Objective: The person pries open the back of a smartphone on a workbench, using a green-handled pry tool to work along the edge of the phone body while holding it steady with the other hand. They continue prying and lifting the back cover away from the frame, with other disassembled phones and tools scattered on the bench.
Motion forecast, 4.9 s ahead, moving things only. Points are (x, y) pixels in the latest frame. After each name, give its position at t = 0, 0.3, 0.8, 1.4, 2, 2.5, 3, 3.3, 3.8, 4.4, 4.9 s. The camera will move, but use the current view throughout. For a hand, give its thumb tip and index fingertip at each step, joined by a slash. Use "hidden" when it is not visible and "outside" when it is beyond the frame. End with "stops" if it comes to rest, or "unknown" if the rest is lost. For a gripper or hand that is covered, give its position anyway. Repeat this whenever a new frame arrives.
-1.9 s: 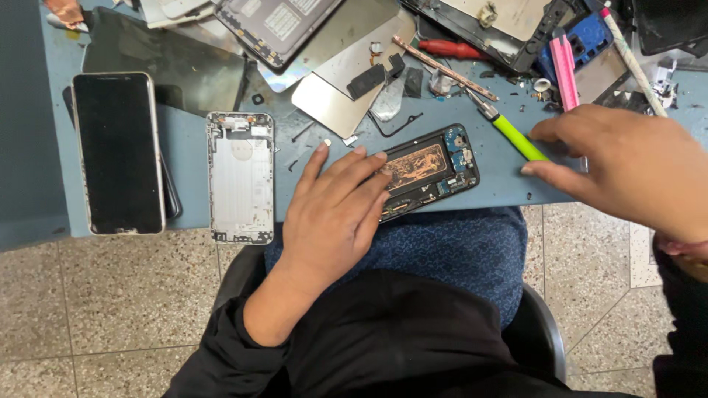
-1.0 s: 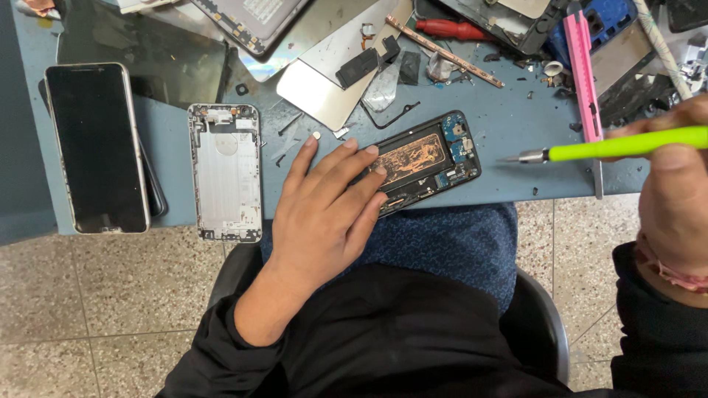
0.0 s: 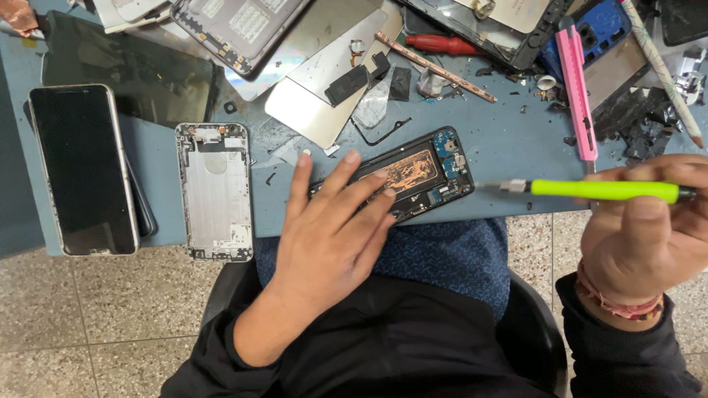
green-handled screwdriver: (589, 189) (560, 203) (493, 249) (607, 222) (581, 208) (577, 204) (576, 202) (574, 191) (567, 191) (553, 193) (557, 190)
left hand: (386, 219)/(389, 196) (412, 231)/(412, 201) (424, 251)/(419, 225) (422, 243)/(413, 209) (415, 230)/(416, 208) stops
right hand: (645, 203)/(659, 184) (617, 228)/(646, 203) (537, 273)/(561, 241) (599, 228)/(596, 203) (562, 208)/(577, 189) (553, 201)/(571, 186) (540, 203)/(560, 183) (542, 205)/(586, 155) (544, 212)/(572, 160) (545, 231)/(543, 216) (537, 213)/(536, 208)

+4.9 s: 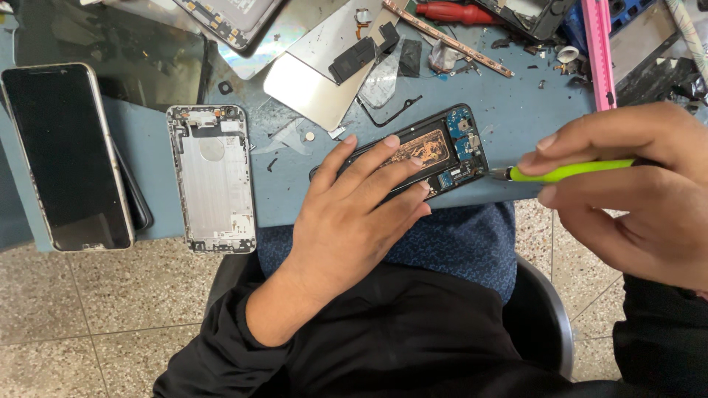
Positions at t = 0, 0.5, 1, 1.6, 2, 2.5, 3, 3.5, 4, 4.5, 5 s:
green-handled screwdriver: (572, 170) (576, 176) (573, 156) (584, 114) (554, 117) (516, 125) (505, 128) stops
right hand: (550, 195)/(551, 191) (557, 209)/(574, 224) (588, 177)/(619, 163) (585, 126)/(623, 129) (551, 136)/(583, 137) (516, 150)/(535, 143) (509, 156)/(527, 143) (565, 141)/(586, 137) (492, 193)/(493, 173) (482, 195)/(478, 176) (484, 194)/(483, 176)

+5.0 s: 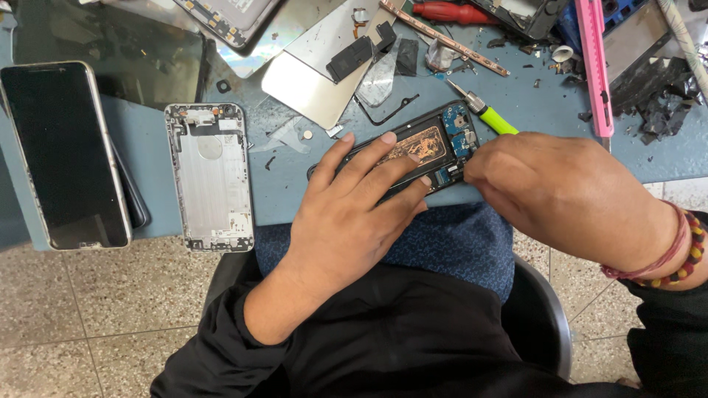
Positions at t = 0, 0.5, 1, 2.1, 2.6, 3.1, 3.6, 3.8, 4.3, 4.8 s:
right hand: (481, 193)/(480, 175) (483, 188)/(496, 160) (486, 190)/(496, 181) (489, 184)/(488, 174) (495, 188)/(502, 173) (505, 186)/(508, 173) (504, 190)/(500, 180) (505, 191)/(496, 183) (507, 191)/(494, 180) (502, 189)/(488, 180)

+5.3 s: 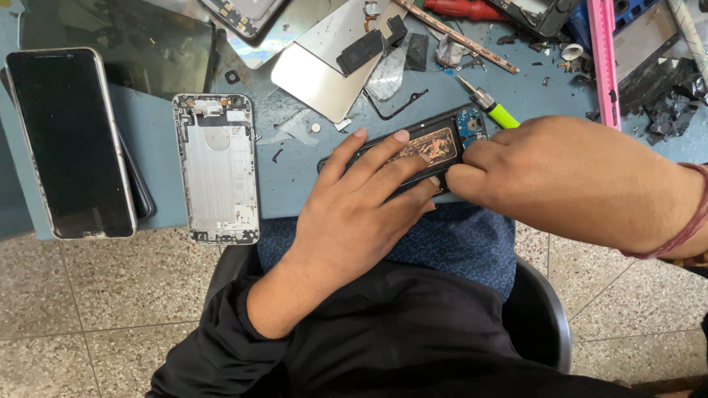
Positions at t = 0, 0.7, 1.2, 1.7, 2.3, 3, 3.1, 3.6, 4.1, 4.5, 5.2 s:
right hand: (503, 188)/(486, 180) (507, 185)/(490, 176) (502, 185)/(487, 176) (507, 187)/(492, 176) (513, 184)/(523, 167) (503, 193)/(500, 172) (503, 192)/(503, 171) (490, 188)/(494, 163) (498, 184)/(506, 160) (495, 192)/(504, 161) (491, 193)/(502, 174)

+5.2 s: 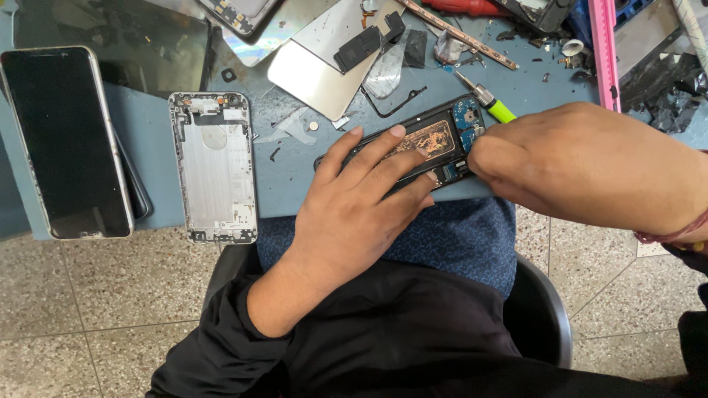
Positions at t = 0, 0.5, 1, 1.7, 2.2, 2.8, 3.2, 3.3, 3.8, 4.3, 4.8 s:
green-handled screwdriver: (506, 114) (506, 114) (506, 114) (506, 114) (506, 114) (518, 121) (630, 92) (642, 103) (606, 114) (583, 123) (580, 135)
right hand: (491, 191)/(502, 171) (496, 191)/(501, 172) (495, 183)/(493, 164) (503, 177)/(511, 160) (574, 150)/(588, 134) (535, 155)/(546, 119) (682, 94)/(657, 94) (687, 95)/(656, 96) (632, 119)/(621, 80) (608, 127)/(610, 86) (597, 145)/(598, 101)

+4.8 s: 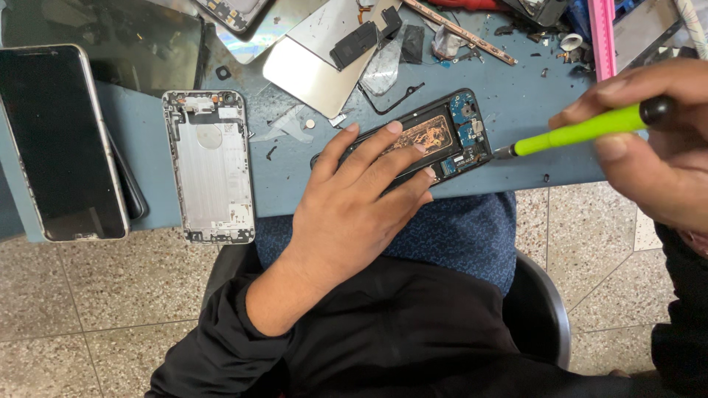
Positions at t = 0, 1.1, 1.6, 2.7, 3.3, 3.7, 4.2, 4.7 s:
green-handled screwdriver: (581, 132) (571, 145) (567, 153) (522, 134) (541, 125) (564, 113) (551, 118) (526, 112)
small blue circuit board: (468, 123) (468, 123) (468, 123) (469, 124) (473, 128) (488, 112) (472, 116) (450, 113)
left hand: (423, 198)/(424, 176) (424, 200)/(424, 178) (424, 199)/(425, 178) (425, 199)/(424, 178) (425, 199)/(423, 180) (428, 202)/(423, 181) (430, 204)/(410, 184) (420, 189)/(409, 153)
right hand: (595, 140)/(596, 96) (558, 171)/(564, 156) (567, 179)/(599, 205) (493, 155)/(487, 112) (492, 139)/(501, 120) (507, 120)/(535, 107) (495, 120)/(524, 110) (469, 114)/(493, 103)

